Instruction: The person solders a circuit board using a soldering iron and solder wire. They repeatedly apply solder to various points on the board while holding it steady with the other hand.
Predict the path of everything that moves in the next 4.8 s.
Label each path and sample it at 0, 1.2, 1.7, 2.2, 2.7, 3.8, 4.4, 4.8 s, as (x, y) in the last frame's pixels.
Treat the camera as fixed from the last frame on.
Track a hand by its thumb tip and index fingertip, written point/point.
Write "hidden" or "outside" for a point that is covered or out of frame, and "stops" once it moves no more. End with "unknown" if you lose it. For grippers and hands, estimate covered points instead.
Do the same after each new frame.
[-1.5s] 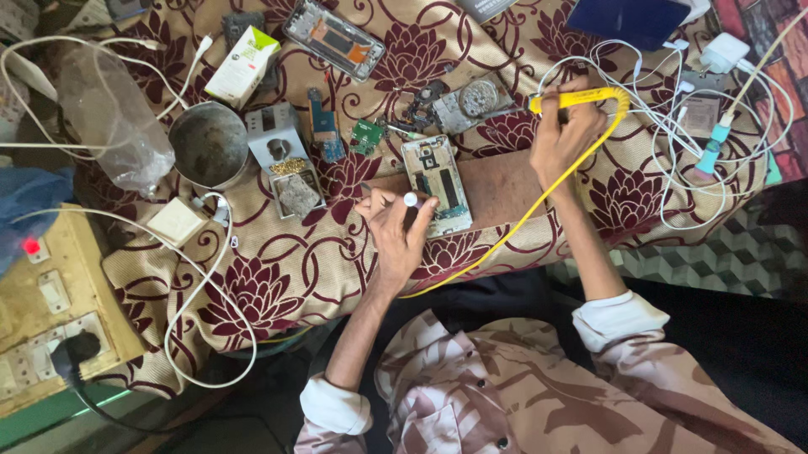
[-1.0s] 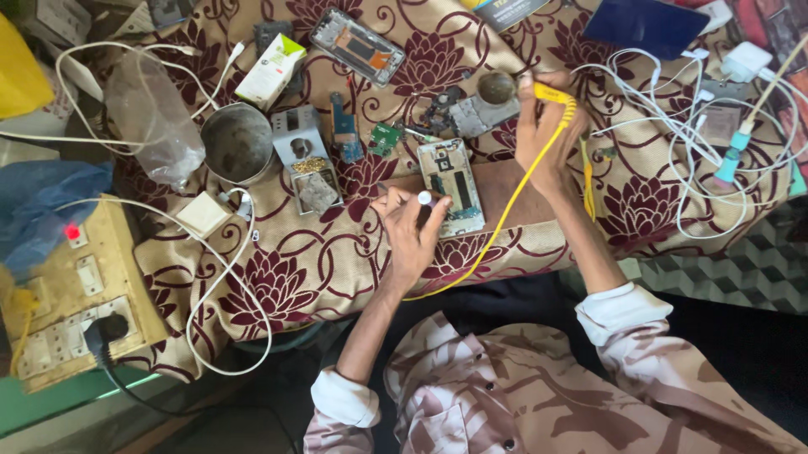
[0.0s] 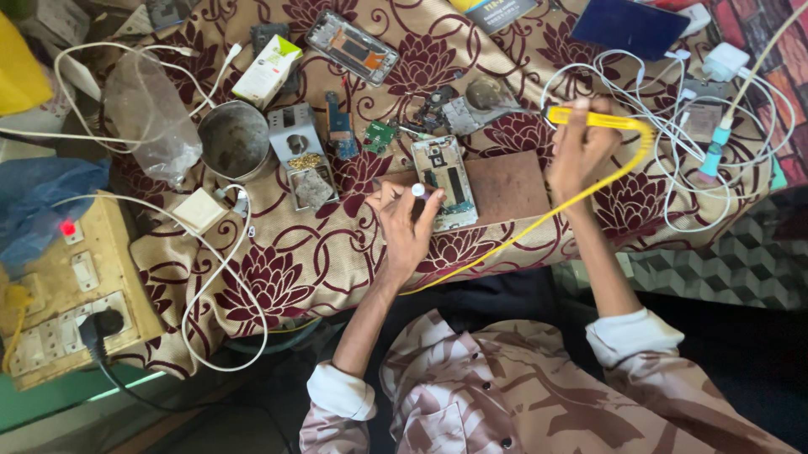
yellow soldering iron: (566, 116) (552, 199) (553, 201) (551, 206) (531, 216) (506, 217) (507, 224) (556, 229)
right hand: (577, 103)/(563, 116) (574, 184)/(562, 187) (573, 184)/(563, 187) (566, 190)/(561, 194) (533, 205)/(537, 205) (489, 198)/(499, 201) (487, 204)/(498, 207) (581, 218)/(576, 221)

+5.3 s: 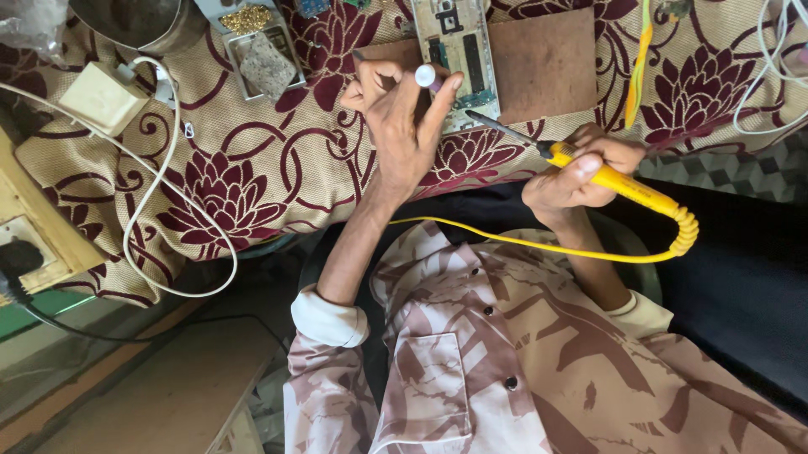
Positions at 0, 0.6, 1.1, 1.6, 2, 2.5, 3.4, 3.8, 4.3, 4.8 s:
yellow soldering iron: (568, 158) (566, 160) (554, 160) (555, 132) (557, 108) (549, 116) (569, 103) (573, 103) (581, 109) (634, 115)
right hand: (590, 155)/(590, 154) (579, 156)/(584, 153) (566, 154)/(572, 151) (565, 108)/(565, 117) (541, 72)/(544, 97) (529, 80)/(534, 109) (542, 72)/(550, 112) (536, 70)/(564, 114) (583, 72)/(588, 111) (663, 95)/(638, 124)

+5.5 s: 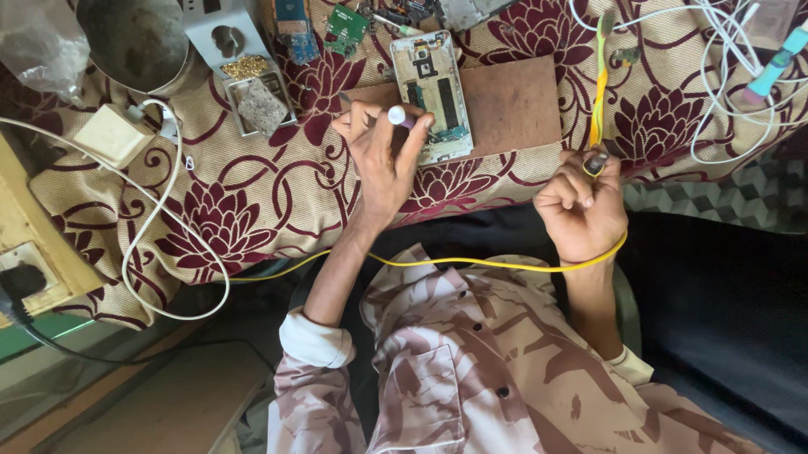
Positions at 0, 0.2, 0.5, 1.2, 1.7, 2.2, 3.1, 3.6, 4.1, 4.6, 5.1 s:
yellow soldering iron: (595, 165) (590, 161) (605, 169) (607, 173) (607, 180) (602, 182) (613, 177) (616, 176) (608, 180) (613, 179) (597, 180)
purple screwdriver with white cap: (405, 121) (400, 120) (404, 143) (402, 116) stops
opened white phone: (432, 98) (432, 98) (432, 98) (432, 98) (432, 98) (432, 98) (432, 98) (432, 98) (432, 98) (431, 93) (445, 141)
small circuit board with orange flex cable: (443, 135) (443, 135) (443, 135) (443, 135) (435, 134) (432, 116) (434, 132) (430, 128) (430, 101) (432, 99) (440, 144)
left hand: (429, 124)/(419, 118) (422, 118)/(420, 117) (393, 128)/(417, 128) (392, 155)/(425, 130) (400, 150)/(426, 132) (398, 135)/(407, 124) (413, 169)/(398, 147) (401, 183)/(399, 161) (416, 177)/(415, 144) (438, 174)/(451, 141) (425, 204)/(439, 178)
right hand: (607, 149)/(604, 163) (608, 144)/(600, 161) (624, 153)/(613, 175) (625, 155)/(610, 187) (623, 161)/(610, 196) (620, 165)/(607, 191) (648, 165)/(617, 205) (644, 163)/(622, 195) (634, 163)/(614, 196) (638, 161)/(613, 185) (622, 165)/(602, 191)

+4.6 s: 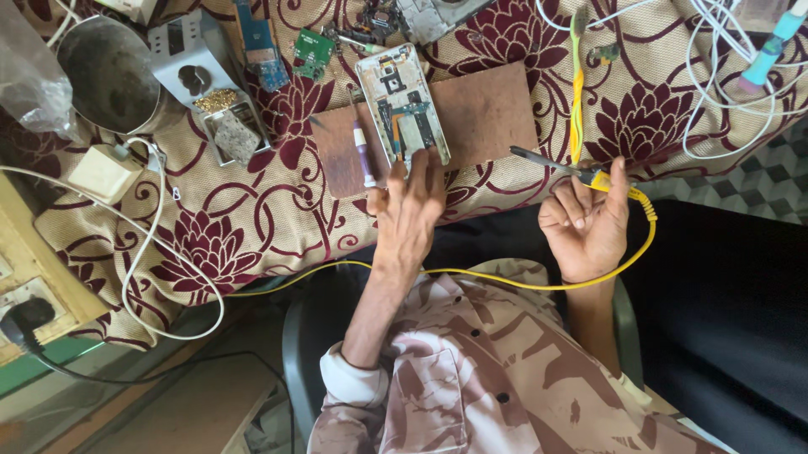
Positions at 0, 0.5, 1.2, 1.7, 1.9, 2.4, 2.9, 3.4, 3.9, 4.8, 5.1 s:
yellow soldering iron: (600, 182) (583, 183) (592, 197) (597, 199) (603, 199) (622, 195) (618, 189) (615, 188) (617, 181) (605, 190) (610, 190)
purple screwdriver with white cap: (361, 143) (361, 143) (358, 146) (340, 147) (340, 147) (340, 147) (340, 147) (340, 147) (348, 135) (346, 114) (346, 114)
opened white phone: (403, 108) (416, 158) (434, 125) (434, 137) (434, 137) (434, 137) (434, 137) (434, 137) (431, 119) stops
small circuit board with orange flex cable: (409, 111) (416, 159) (423, 140) (428, 129) (430, 129) (431, 129) (428, 128) (437, 130) (433, 117) stops
left hand: (422, 185)/(431, 152) (406, 218)/(418, 192) (404, 164)/(453, 112) (380, 153)/(394, 130) (403, 141)/(408, 113) (395, 149)/(411, 117) (400, 136)/(405, 103) (406, 120)/(399, 94) (451, 144)/(409, 106) (406, 143)/(409, 108) (400, 154)/(413, 110)
right hand: (626, 162)/(599, 188) (609, 166)/(588, 195) (618, 179)/(587, 201) (622, 181)/(601, 217) (632, 181)/(607, 221) (647, 178)/(619, 220) (646, 172)/(615, 216) (643, 172)/(617, 207) (651, 166)/(619, 208) (638, 169)/(602, 191) (644, 169)/(606, 199)

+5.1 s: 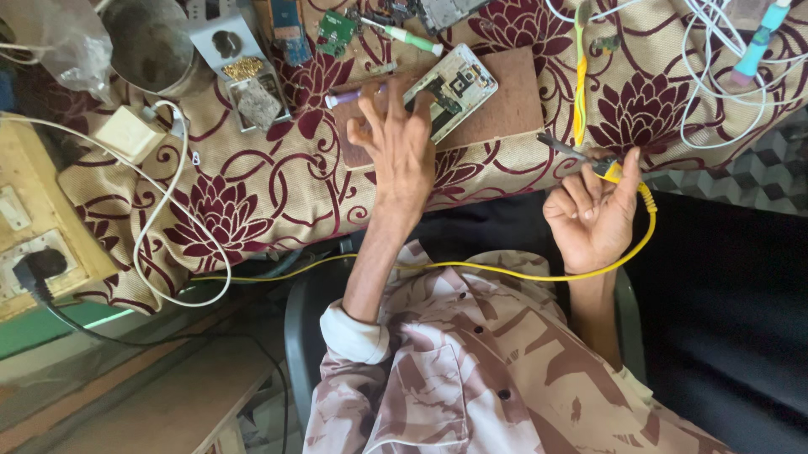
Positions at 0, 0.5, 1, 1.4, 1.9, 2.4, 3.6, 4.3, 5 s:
yellow soldering iron: (611, 172) (614, 164) (612, 134) (603, 120) (568, 81) (568, 79) (578, 102) (575, 101) (571, 96)
purple screwdriver with white cap: (360, 93) (360, 93) (366, 92) (363, 87) (379, 108) (370, 102) (380, 108) (375, 115) (384, 115)
small circuit board with orange flex cable: (446, 93) (458, 102) (451, 110) stops
left hand: (411, 136)/(426, 92) (459, 142)/(441, 83) (324, 129)/(331, 83) (340, 95)/(340, 85) (336, 94)/(360, 93) (345, 105)/(364, 95) (363, 114)/(377, 103) (359, 118)/(373, 104) (371, 111)/(381, 109)
right hand: (644, 152)/(608, 178) (651, 164)/(616, 154) (633, 149)/(617, 127) (631, 119)/(607, 108) (584, 69)/(564, 69) (592, 70)/(574, 68) (609, 90)/(587, 94) (600, 90)/(579, 95) (598, 86)/(579, 89)

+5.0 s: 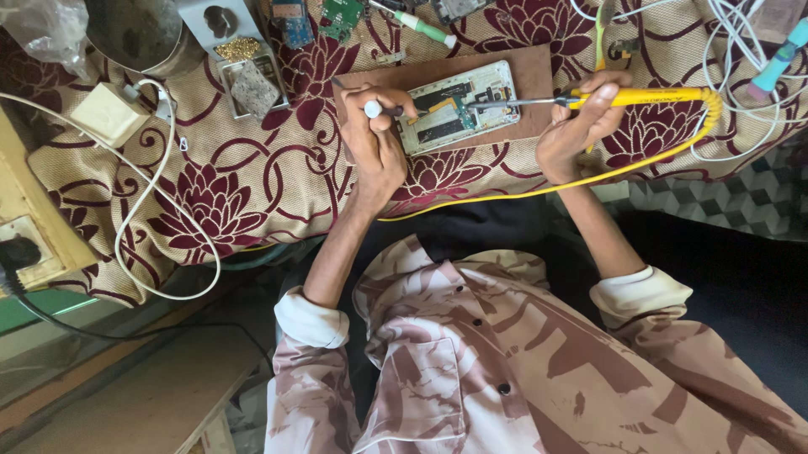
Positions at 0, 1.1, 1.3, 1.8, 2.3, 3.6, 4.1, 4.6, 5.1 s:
yellow soldering iron: (585, 98) (587, 95) (585, 95) (607, 65) outside outside (581, 94) (573, 122) (577, 120)
left hand: (378, 106)/(388, 104) (376, 102)/(387, 95) (377, 101)/(388, 95) (381, 101)/(389, 97) (382, 96)/(392, 93) (379, 104)/(377, 78) (380, 96)/(380, 83) (379, 104)/(380, 89) (377, 94)/(379, 92)
right hand: (613, 91)/(592, 91) (612, 83)/(591, 86) (616, 81)/(593, 85) (630, 63)/(611, 57) outside outside (586, 99)/(578, 87) (586, 114)/(577, 109) (600, 108)/(580, 113)

